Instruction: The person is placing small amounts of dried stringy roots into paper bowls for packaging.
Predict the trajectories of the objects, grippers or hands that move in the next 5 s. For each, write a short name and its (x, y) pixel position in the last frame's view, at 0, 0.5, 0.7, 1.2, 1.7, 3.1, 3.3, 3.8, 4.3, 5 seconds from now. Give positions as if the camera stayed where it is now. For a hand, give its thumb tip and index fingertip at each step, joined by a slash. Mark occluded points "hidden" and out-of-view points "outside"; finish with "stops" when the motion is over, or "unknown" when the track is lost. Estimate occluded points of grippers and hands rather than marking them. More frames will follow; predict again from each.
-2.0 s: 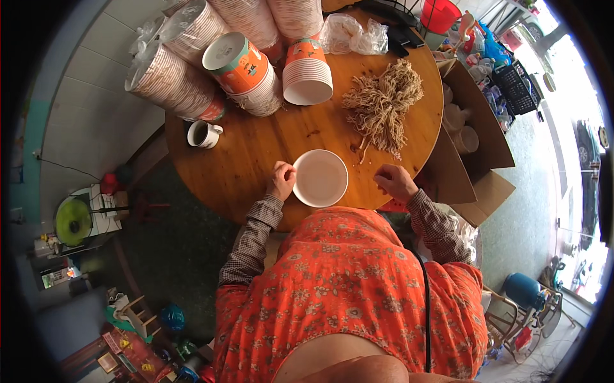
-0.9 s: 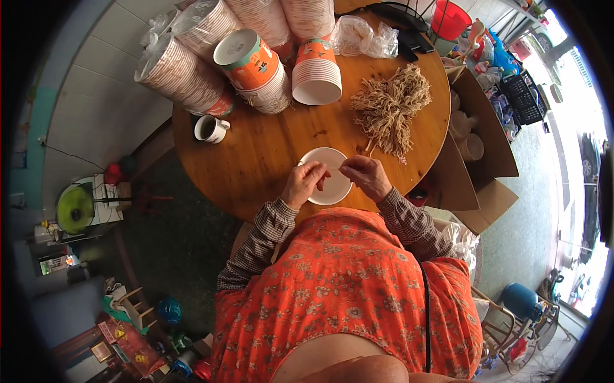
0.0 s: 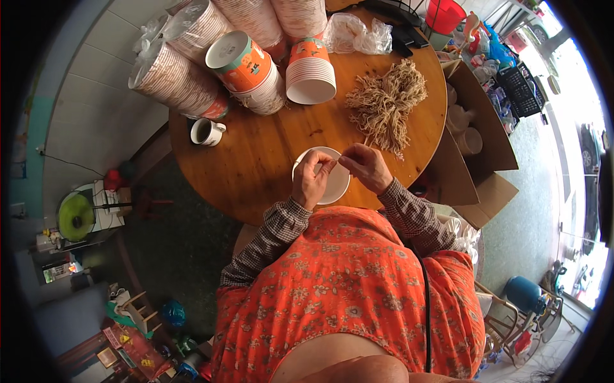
orange paper bowl: (321, 175) (321, 172) (333, 171) (305, 157) (306, 158) (315, 177) (313, 178) (310, 168) (308, 168) (303, 169)
thin tan string: (337, 160) (349, 140) (354, 133) (328, 165) (324, 167) (316, 153) (317, 154) (311, 154) (310, 156) (314, 168)
left hand: (334, 161)/(328, 161) (343, 196)/(337, 188) (328, 176)/(325, 171) (314, 176)/(310, 172) (318, 179)/(314, 174) (339, 190)/(335, 190) (329, 190)/(326, 190) (317, 176)/(321, 176) (320, 182)/(321, 182) (321, 180)/(325, 180)
right hand: (342, 161)/(344, 160) (388, 125)/(390, 123) (375, 142)/(377, 139) (335, 170)/(338, 166) (333, 171)/(336, 167) (343, 176)/(340, 170) (335, 187)/(332, 181) (325, 183)/(327, 181) (329, 177)/(328, 171) (333, 179)/(333, 175)

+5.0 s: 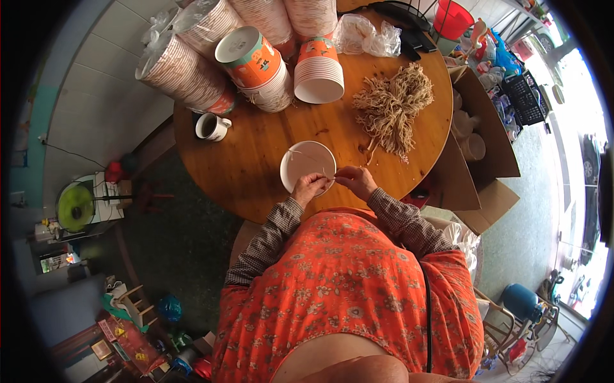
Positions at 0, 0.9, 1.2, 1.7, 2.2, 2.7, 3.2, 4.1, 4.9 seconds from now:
orange paper bowl: (308, 168) (307, 166) (320, 174) (329, 177) (326, 178) (326, 178) (322, 178) (340, 174) (329, 138)
thin tan string: (319, 168) (308, 163) (321, 163) (337, 168) (333, 168) (331, 166) (321, 169) (350, 166) (363, 126)
left hand: (326, 179)/(330, 180) (320, 182)/(323, 179) (325, 190)/(327, 188) (319, 186)/(321, 188) (320, 187)/(320, 188) (319, 189)/(321, 188) (318, 188)/(324, 186) (331, 189)/(330, 188) (314, 170)/(314, 165)
right hand: (338, 179)/(338, 175) (327, 184)/(327, 181) (326, 180)/(328, 180) (328, 190)/(328, 190) (328, 191)/(328, 188) (328, 190)/(328, 187) (329, 190)/(326, 184) (333, 182)/(332, 178) (367, 130)/(365, 129)

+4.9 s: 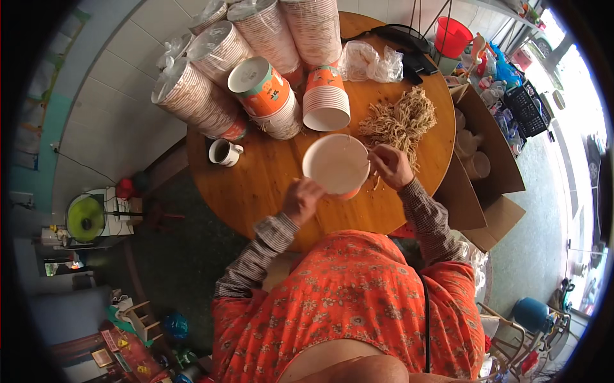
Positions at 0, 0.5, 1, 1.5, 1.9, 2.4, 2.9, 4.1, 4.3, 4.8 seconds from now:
orange paper bowl: (336, 166) (278, 89) (255, 82) stops
orange paper bowl: (326, 117) (326, 117) (326, 117) (325, 117) (323, 119) (328, 151) (314, 195) stops
thin tan string: (367, 153) (244, 97) hidden hidden hidden hidden hidden hidden hidden hidden
thin tan string: hidden hidden hidden hidden hidden hidden hidden (347, 197) (341, 204) (340, 210)
left hand: (322, 196)/(322, 192) (251, 103)/(251, 102) (234, 104)/(232, 103) (290, 182)/(290, 184) (308, 218)/(310, 220) (310, 190)/(308, 188) (302, 214)/(301, 209) (334, 219)/(332, 227) (329, 218)/(328, 227) (329, 222)/(330, 223)
right hand: (371, 158)/(370, 156) (293, 94)/(288, 87) (310, 123)/(310, 121) (334, 114)/(334, 108) (336, 109)/(333, 104) (350, 148)/(346, 135) (379, 155)/(381, 153) (339, 214)/(333, 213) (336, 223)/(335, 219) (339, 225)/(340, 221)

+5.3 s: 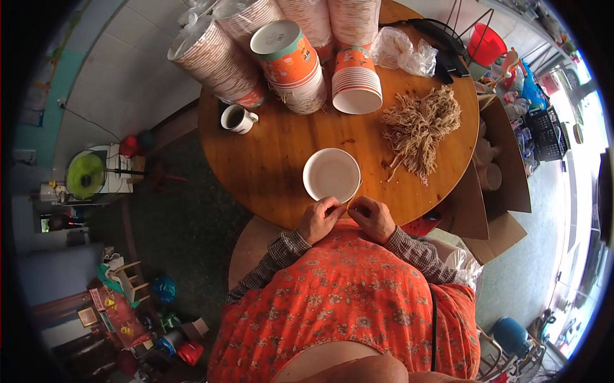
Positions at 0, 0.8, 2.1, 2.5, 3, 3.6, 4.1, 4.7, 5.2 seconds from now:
orange paper bowl: (331, 175) (341, 177) (330, 176) (333, 180) (335, 179) (333, 176) (328, 193) (329, 185) (337, 177)
thin tan string: (346, 206) (355, 184) (344, 198) (365, 194) (356, 182) (351, 188) (354, 195) (368, 183) (362, 192)
left hand: (343, 209)/(338, 207) (331, 183)/(330, 178) (335, 201)/(339, 189) (328, 196)/(330, 186) (334, 195)/(334, 183) (338, 198)/(340, 188) (346, 202)/(349, 191) (346, 189)/(347, 190) (352, 189)/(353, 188)
right hand: (353, 212)/(353, 208) (365, 189)/(367, 185) (348, 229)/(343, 217) (375, 199)/(374, 198) (363, 186)/(366, 183) (356, 190)/(362, 186) (359, 200)/(360, 194) (354, 199)/(354, 195) (370, 192)/(369, 190)

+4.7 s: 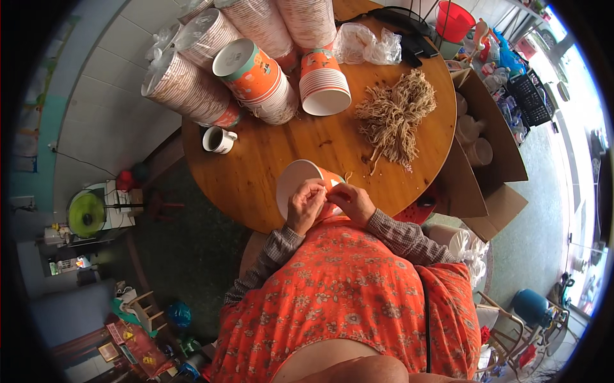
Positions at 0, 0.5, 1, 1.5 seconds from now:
orange paper bowl: (307, 189) (317, 179) stops
left hand: (322, 190)/(324, 191) (334, 189)/(335, 187) (348, 188)/(350, 189) (341, 179)/(344, 178)
right hand: (334, 198)/(333, 194) (350, 188)/(350, 187) (352, 172)/(352, 167) (353, 187)/(355, 184)

